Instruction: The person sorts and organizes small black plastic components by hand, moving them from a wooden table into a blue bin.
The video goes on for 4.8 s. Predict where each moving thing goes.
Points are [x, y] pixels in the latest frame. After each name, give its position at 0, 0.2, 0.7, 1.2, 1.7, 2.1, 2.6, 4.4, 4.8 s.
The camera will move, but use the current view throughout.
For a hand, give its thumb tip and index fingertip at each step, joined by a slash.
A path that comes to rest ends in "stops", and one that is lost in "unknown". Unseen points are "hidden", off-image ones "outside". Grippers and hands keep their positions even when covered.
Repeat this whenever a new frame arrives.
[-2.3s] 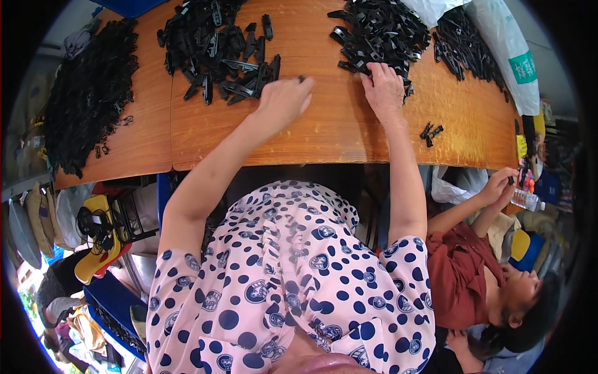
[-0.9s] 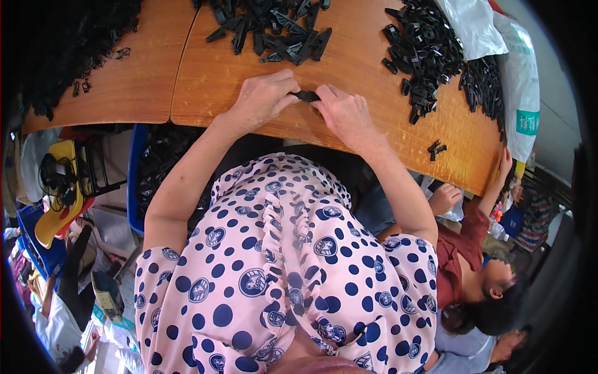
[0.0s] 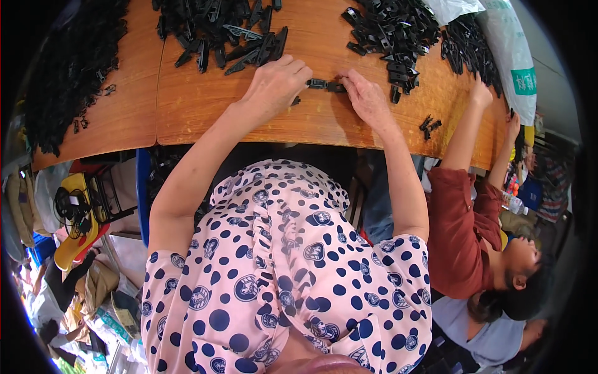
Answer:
long black plastic clip: [315, 84] [308, 85] [306, 89] [306, 89] [301, 100] stops
long black plastic clip: hidden hidden hidden hidden [284, 44] [295, 48] [312, 69] [287, 91] [287, 91]
short black plastic piece: hidden hidden hidden hidden [353, 40] [345, 75] [353, 74] hidden hidden
left hand: [300, 86]/[305, 76] [299, 89]/[300, 77] [292, 93]/[290, 86] [295, 96]/[292, 88] [261, 53]/[257, 45] [288, 48]/[291, 41] [301, 67]/[304, 56] [285, 35]/[282, 30] [279, 37]/[276, 29]
right hand: [344, 81]/[341, 75] [343, 88]/[345, 77] [332, 97]/[339, 90] [317, 97]/[326, 90] [354, 44]/[352, 38] [350, 70]/[344, 63] [354, 78]/[354, 67] [371, 52]/[363, 38] [342, 49]/[343, 39]

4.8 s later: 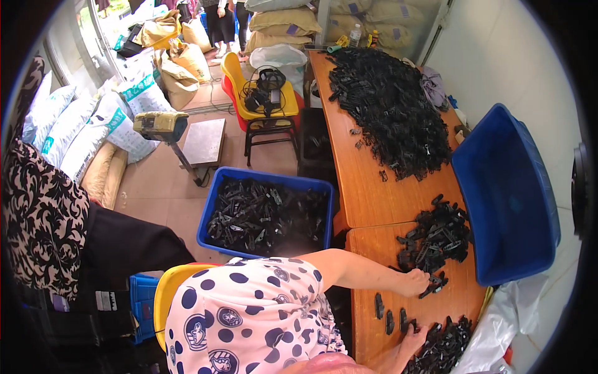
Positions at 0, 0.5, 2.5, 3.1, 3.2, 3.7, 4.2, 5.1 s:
long black plastic clip: [428, 290] [411, 298] [406, 320] stops
long black plastic clip: hidden hidden [425, 288] [430, 298] [433, 298] [412, 312] stops
short black plastic piece: hidden hidden hidden [436, 321] [436, 321] [409, 336] [409, 326] hidden
left hand: [413, 287]/[417, 283] [401, 297]/[405, 295] [395, 313]/[401, 310] [424, 292]/[431, 297] [429, 300]/[438, 298] [409, 305]/[414, 300] [407, 308]/[410, 304] [390, 268]/[398, 263]
right hand: [411, 326]/[418, 324] [404, 317]/[411, 313] [395, 326]/[401, 327] [419, 333]/[424, 325] [419, 334]/[426, 325] [408, 336]/[415, 336] [407, 327]/[411, 328] [422, 338]/[426, 333]

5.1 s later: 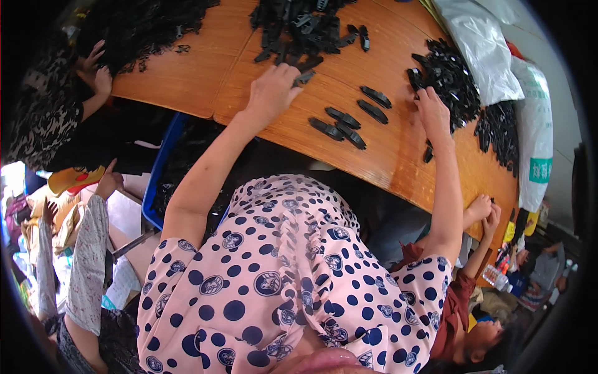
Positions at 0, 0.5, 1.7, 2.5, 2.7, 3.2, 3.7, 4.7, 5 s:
long black plastic clip: [326, 129] [326, 129] [326, 129] [326, 129] [326, 129] [314, 142] [229, 175] hidden hidden
long black plastic clip: [350, 136] [350, 136] [350, 136] [350, 136] [350, 136] [329, 140] hidden hidden hidden
long black plastic clip: [343, 118] [343, 118] [343, 118] [343, 118] [343, 118] [324, 126] hidden hidden hidden
long black plastic clip: [372, 111] [372, 111] [372, 111] [372, 111] [372, 111] [336, 114] hidden hidden hidden
long black plastic clip: [376, 96] [376, 96] [376, 96] [376, 96] [376, 96] [333, 104] hidden hidden hidden
long black plastic clip: [303, 79] [317, 83] [376, 84] [375, 96] [374, 95] hidden hidden hidden hidden
left hand: [299, 87]/[298, 74] [317, 94]/[310, 86] [367, 83]/[364, 75] [368, 95]/[369, 86] [368, 90]/[365, 83] [306, 139]/[328, 170] [224, 160]/[242, 149] [232, 194]/[229, 195] [228, 191]/[226, 192]
right hand: [422, 103]/[419, 95] [412, 113]/[412, 109] [389, 106]/[394, 101] [380, 103]/[385, 96] [380, 101]/[387, 94] [339, 119]/[346, 103] [218, 150]/[207, 134] [247, 120]/[241, 115] [247, 121]/[242, 115]

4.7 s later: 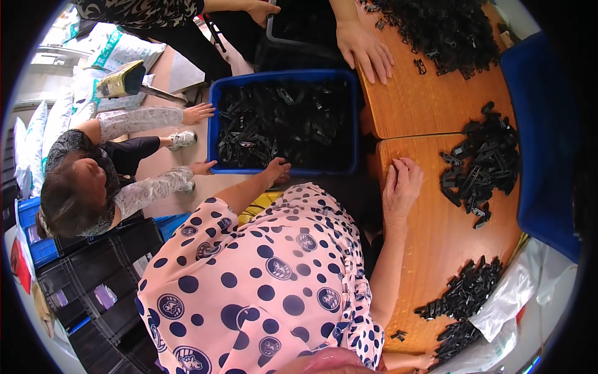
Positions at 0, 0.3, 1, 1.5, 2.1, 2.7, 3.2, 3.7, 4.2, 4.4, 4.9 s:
long black plastic clip: hidden hidden hidden hidden hidden hidden hidden [447, 169] [447, 169] [447, 176] [435, 170]
left hand: [290, 164]/[285, 161] [290, 159]/[286, 156] [289, 154]/[285, 150] [362, 149]/[368, 150] [435, 178]/[445, 159] [434, 174]/[444, 156] [434, 173]/[443, 157] [429, 176]/[445, 166] [434, 172]/[447, 167] [434, 174]/[446, 174] [423, 166]/[433, 164]
right hand: [393, 166]/[396, 160] [393, 167]/[395, 160] [392, 169]/[395, 163] [394, 173]/[397, 169] [422, 190]/[421, 187] [421, 187]/[422, 183] [421, 188]/[422, 185] [439, 205]/[441, 204] [461, 263]/[468, 266] [465, 256]/[471, 260] [463, 265]/[468, 267]

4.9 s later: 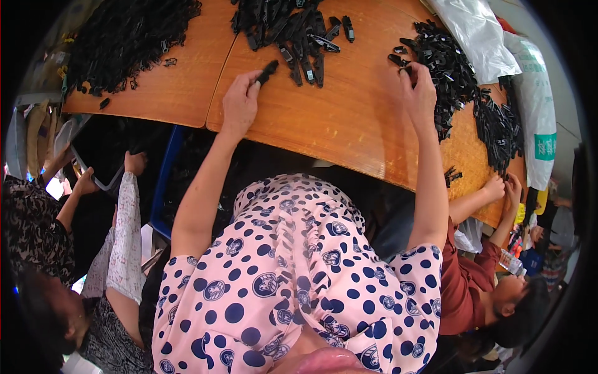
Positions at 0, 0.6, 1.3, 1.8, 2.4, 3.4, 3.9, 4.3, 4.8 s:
long black plastic clip: [266, 73] [285, 109] [323, 117] [329, 119] [322, 114] [316, 126] stops
long black plastic clip: hidden hidden hidden hidden hidden [315, 96] [334, 107] [333, 107] [340, 104]
short black plastic piece: [409, 72] [372, 118] [341, 122] [345, 124] hidden hidden hidden hidden hidden
short black plastic piece: hidden hidden hidden hidden hidden [378, 105] [381, 120] [351, 116] hidden
left hand: [257, 85]/[260, 73] [275, 105]/[287, 98] [313, 119]/[311, 111] [315, 119]/[314, 111] [311, 118]/[311, 110] [302, 95]/[304, 86] [321, 110]/[320, 99] [316, 112]/[315, 104] [314, 109]/[315, 102]
right hand: [400, 72]/[407, 66] [370, 123]/[375, 113] [344, 129]/[349, 120] [345, 131]/[351, 123] [326, 124]/[336, 115] [371, 104]/[378, 97] [381, 124]/[387, 119] [348, 118]/[353, 112] [336, 116]/[343, 108]

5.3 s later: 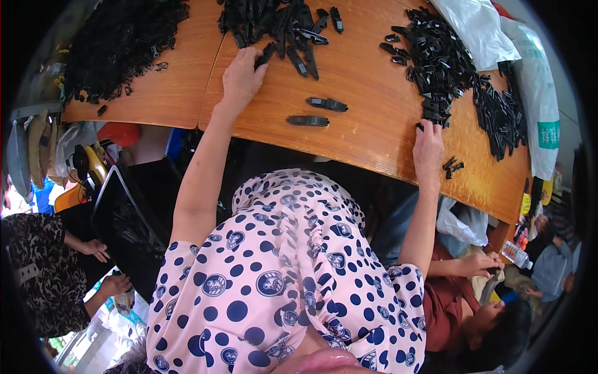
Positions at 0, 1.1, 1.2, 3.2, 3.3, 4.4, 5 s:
long black plastic clip: [264, 56] [334, 88] [336, 89] [339, 108] stops
long black plastic clip: hidden hidden hidden [324, 59] [324, 59] [324, 59] [356, 65]
short black plastic piece: [420, 127] [373, 105] [373, 102] hidden hidden hidden hidden
left hand: [268, 63]/[255, 53] [318, 93]/[326, 84] [322, 92]/[330, 83] [335, 93]/[348, 81] [337, 93]/[351, 80] [329, 86]/[331, 78] [355, 56]/[348, 47]
right hand: [417, 127]/[423, 121] [374, 107]/[379, 101] [374, 105]/[378, 99] [390, 105]/[394, 96] [390, 105]/[394, 96] [393, 82]/[399, 71] [398, 98]/[404, 90]

